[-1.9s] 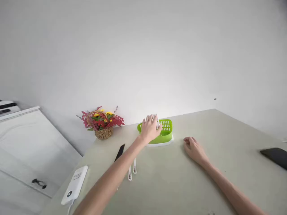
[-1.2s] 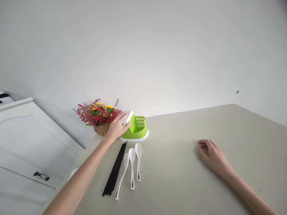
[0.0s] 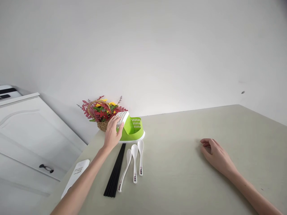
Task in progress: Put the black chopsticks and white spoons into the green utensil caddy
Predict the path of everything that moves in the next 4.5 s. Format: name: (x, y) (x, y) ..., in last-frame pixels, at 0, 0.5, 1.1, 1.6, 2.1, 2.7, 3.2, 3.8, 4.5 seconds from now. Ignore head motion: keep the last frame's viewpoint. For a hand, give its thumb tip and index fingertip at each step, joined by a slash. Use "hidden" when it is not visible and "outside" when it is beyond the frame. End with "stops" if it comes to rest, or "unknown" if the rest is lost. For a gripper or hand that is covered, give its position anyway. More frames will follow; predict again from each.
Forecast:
pair of black chopsticks: (114, 170) (114, 170) (114, 170) (114, 162) (116, 160) (118, 155) (125, 155) (171, 163) (168, 170)
pair of black chopsticks: (116, 170) (116, 170) (116, 170) (115, 162) (117, 161) (119, 155) (125, 155) (171, 164) (171, 173)
pair of black chopsticks: (118, 171) (118, 171) (118, 171) (116, 163) (118, 161) (120, 155) (127, 155) (173, 165) (174, 180)
left hand: (123, 124)/(123, 117) (118, 132)/(115, 125) (117, 177)/(113, 164) (111, 183)/(109, 169) (115, 176)/(112, 163) (110, 172)/(111, 172) (122, 168)/(121, 170) (163, 175)/(166, 166) (159, 179)/(155, 167)

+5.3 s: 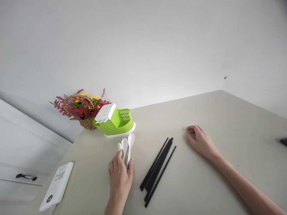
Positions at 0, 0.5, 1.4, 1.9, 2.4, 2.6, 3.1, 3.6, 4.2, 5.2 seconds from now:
green utensil caddy: (115, 122) (115, 122) (115, 122) (115, 122) (115, 122) (115, 122) (115, 122) (115, 122) (115, 122) (127, 120)
two white spoons: (122, 150) (123, 151) (183, 152) (193, 155) (193, 157) (193, 157) (192, 156) (193, 157) (190, 162) (190, 162)
white spoon: (130, 149) (129, 149) (191, 154) (197, 157) (197, 159) (197, 159) (198, 161) (200, 160) (201, 163) (201, 163)
left hand: (130, 160)/(122, 151) (123, 162)/(122, 155) (182, 167)/(183, 152) (193, 169)/(196, 154) (194, 171)/(196, 154) (194, 171)/(196, 154) (195, 173)/(196, 157) (194, 174)/(195, 156) (192, 177)/(191, 156) (125, 113)/(121, 109)
right hand: (189, 134)/(188, 132) (188, 134)/(188, 131) (188, 128)/(177, 130) (184, 129)/(187, 143) (183, 130)/(184, 143) (184, 129)/(184, 143) (186, 127)/(184, 139) (196, 122)/(190, 132) (205, 119)/(199, 128) (209, 120)/(205, 124)

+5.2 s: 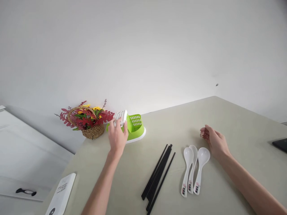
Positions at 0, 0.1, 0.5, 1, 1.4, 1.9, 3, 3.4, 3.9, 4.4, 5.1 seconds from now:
green utensil caddy: (128, 128) (135, 126) (169, 122) (176, 123) (176, 123) (176, 123) (176, 123) (174, 127) stops
pair of black chopsticks: (155, 171) (155, 171) (155, 171) (155, 171) (155, 171) (155, 171) (156, 160) (152, 165) (140, 163) (131, 167) (144, 152)
left hand: (126, 122)/(122, 118) (135, 120)/(132, 116) (176, 117)/(171, 110) (152, 133)/(154, 129) (157, 151)/(157, 148) (159, 157)/(158, 149) (158, 156)/(158, 146) (157, 156)/(158, 150) (142, 163)/(139, 164) (135, 168)/(139, 164) (144, 151)/(146, 150)

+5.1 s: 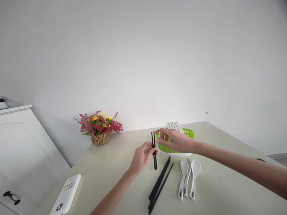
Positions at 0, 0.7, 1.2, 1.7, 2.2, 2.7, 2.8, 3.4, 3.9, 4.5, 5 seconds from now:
pair of black chopsticks: (154, 150) (154, 155) (156, 152) (156, 147) (155, 147) (154, 138) (157, 125) (164, 130) (166, 126) stops
pair of black chopsticks: (160, 179) (160, 179) (160, 179) (160, 179) (160, 179) (160, 179) (160, 179) (160, 179) (160, 179) (160, 179) (154, 176)
left hand: (156, 148)/(156, 149) (154, 153)/(155, 153) (156, 157)/(158, 157) (155, 158)/(156, 158) (156, 159)/(156, 160) (155, 160)/(156, 162) (154, 159)/(156, 163) (155, 160)/(156, 164) (155, 160)/(156, 164) (158, 165)/(159, 168) (159, 173)/(155, 170)
right hand: (157, 141)/(155, 136) (149, 144)/(151, 146) (154, 145)/(157, 149) (152, 137)/(156, 142) (151, 135)/(154, 140) (155, 121)/(159, 126) (160, 109)/(164, 113) (162, 117)/(164, 120) (162, 128)/(162, 127) (208, 172)/(209, 180) (211, 175)/(212, 185)

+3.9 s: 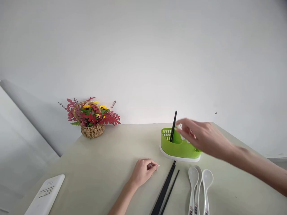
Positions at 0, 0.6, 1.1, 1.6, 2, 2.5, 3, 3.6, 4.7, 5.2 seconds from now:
pair of black chopsticks: (163, 189) (163, 189) (159, 185) (137, 172) (141, 155) (143, 154) (141, 157) (162, 174) (150, 109) (169, 124)
left hand: (159, 166)/(159, 170) (164, 174)/(163, 177) (164, 185)/(158, 179) (133, 177)/(134, 178) (140, 163)/(140, 164) (152, 164)/(146, 158) (151, 169)/(146, 164) (186, 188)/(175, 182) (148, 99)/(144, 100) (176, 118)/(170, 118)
right hand: (180, 131)/(178, 129) (229, 191)/(225, 198) (236, 197)/(233, 207) (238, 199)/(231, 206) (236, 199)/(231, 206) (236, 199)/(230, 206) (233, 198)/(228, 205) (196, 202)/(191, 212) (235, 180)/(224, 182) (234, 182)/(228, 190)

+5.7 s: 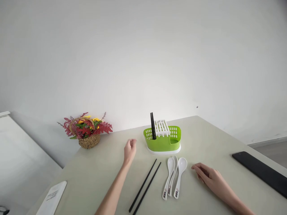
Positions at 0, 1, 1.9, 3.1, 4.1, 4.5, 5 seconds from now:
pair of black chopsticks: (145, 187) (132, 162) (135, 159) (153, 126) stops
white spoon: (180, 176) (180, 176) (180, 176) (180, 176) (183, 177) (168, 142) (149, 136)
left hand: (137, 138)/(137, 141) (130, 168)/(131, 172) (135, 167)/(138, 164) (132, 169)/(135, 173) (132, 172)/(135, 176) (133, 173)/(135, 177) (133, 174)/(135, 179)
right hand: (194, 167)/(195, 174) (140, 152)/(143, 155) (127, 152)/(131, 156) (146, 111)/(148, 109) (183, 163)/(191, 167) (176, 128)/(178, 129) (155, 135)/(150, 135)

